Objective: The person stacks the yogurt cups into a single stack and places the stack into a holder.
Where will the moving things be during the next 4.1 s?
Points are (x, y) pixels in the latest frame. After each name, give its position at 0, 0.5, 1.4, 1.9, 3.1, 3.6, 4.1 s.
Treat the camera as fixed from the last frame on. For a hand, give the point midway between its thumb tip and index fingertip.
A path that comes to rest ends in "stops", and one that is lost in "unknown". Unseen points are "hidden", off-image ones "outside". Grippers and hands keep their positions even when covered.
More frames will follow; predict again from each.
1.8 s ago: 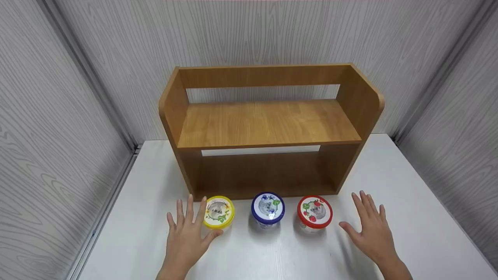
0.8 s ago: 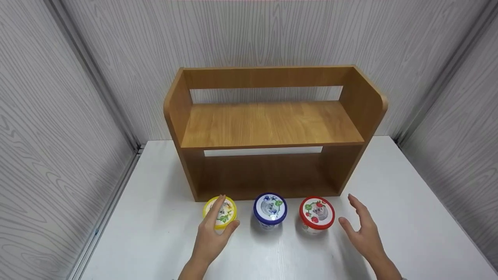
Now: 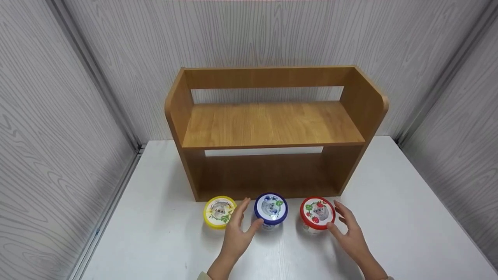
red-lidded yogurt cup: (317, 215) (317, 215) (317, 215) (316, 215) (315, 213) (313, 211) (309, 206)
right hand: (326, 206) (322, 211) (320, 214) (320, 215) (319, 213) (318, 210) (315, 206)

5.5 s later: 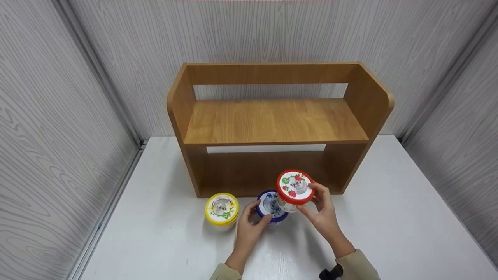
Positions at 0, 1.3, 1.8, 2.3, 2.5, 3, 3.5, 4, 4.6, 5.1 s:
red-lidded yogurt cup: (295, 191) (277, 194) stops
left hand: (262, 203) (262, 204) (262, 202) (259, 203) (257, 204) (249, 207) (227, 207) (213, 208) (216, 210) (219, 211)
right hand: (301, 190) (283, 192) (281, 192) (284, 187) (286, 184) stops

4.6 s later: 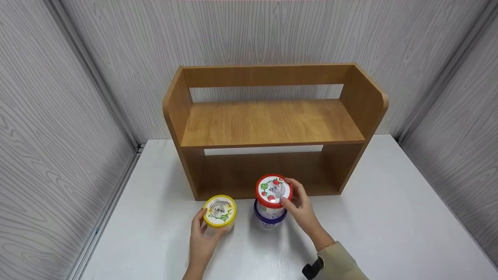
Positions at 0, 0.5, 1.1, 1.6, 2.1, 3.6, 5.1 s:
yellow-lidded yogurt cup: (219, 213) (220, 213) (220, 213) (220, 213) (219, 212) (225, 195) (256, 176)
left hand: (214, 213) (217, 213) (219, 214) (219, 213) (217, 211) (221, 197) (250, 177)

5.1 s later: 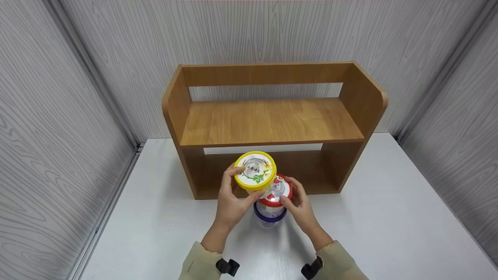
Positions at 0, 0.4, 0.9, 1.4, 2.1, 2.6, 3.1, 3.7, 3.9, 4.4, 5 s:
yellow-lidded yogurt cup: (255, 174) (263, 172) (272, 173) (275, 175) stops
left hand: (250, 176) (258, 173) (267, 173) (271, 173) (269, 172) (261, 172) (252, 179) (247, 190) (247, 193) (249, 200) (253, 204)
right hand: (280, 183) (280, 183) (281, 183) (281, 183) (281, 183) (283, 183) (288, 186) (291, 193) (290, 196) (287, 202) (282, 204)

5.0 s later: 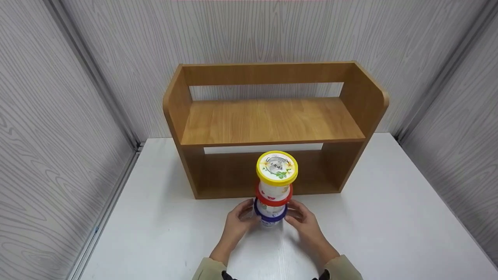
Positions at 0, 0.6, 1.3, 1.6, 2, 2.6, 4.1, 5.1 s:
yellow-lidded yogurt cup: (276, 176) (276, 176) (277, 175) (278, 174) (276, 173) (279, 170) (286, 155) (291, 133)
red-lidded yogurt cup: (273, 202) (273, 202) (274, 202) (275, 202) (274, 202) (276, 199) (280, 187) (283, 168)
blue-lidded yogurt cup: (271, 218) (270, 218) (271, 217) (272, 218) (271, 217) (272, 216) (276, 206) (278, 190)
left hand: (253, 204) (255, 206) (255, 205) (256, 205) (256, 204) (257, 202) (260, 192) (260, 176)
right hand: (283, 204) (281, 205) (280, 204) (281, 204) (282, 204) (283, 201) (289, 192) (292, 177)

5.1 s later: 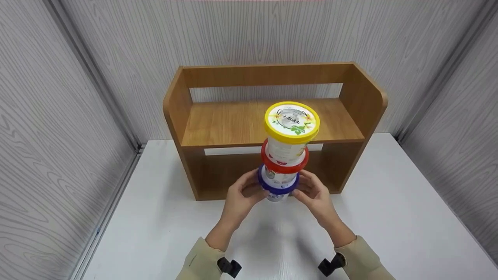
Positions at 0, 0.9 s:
yellow-lidded yogurt cup: (290, 133) (289, 115)
red-lidded yogurt cup: (283, 167) (283, 152)
blue-lidded yogurt cup: (278, 189) (279, 178)
left hand: (260, 176) (261, 165)
right hand: (292, 176) (294, 165)

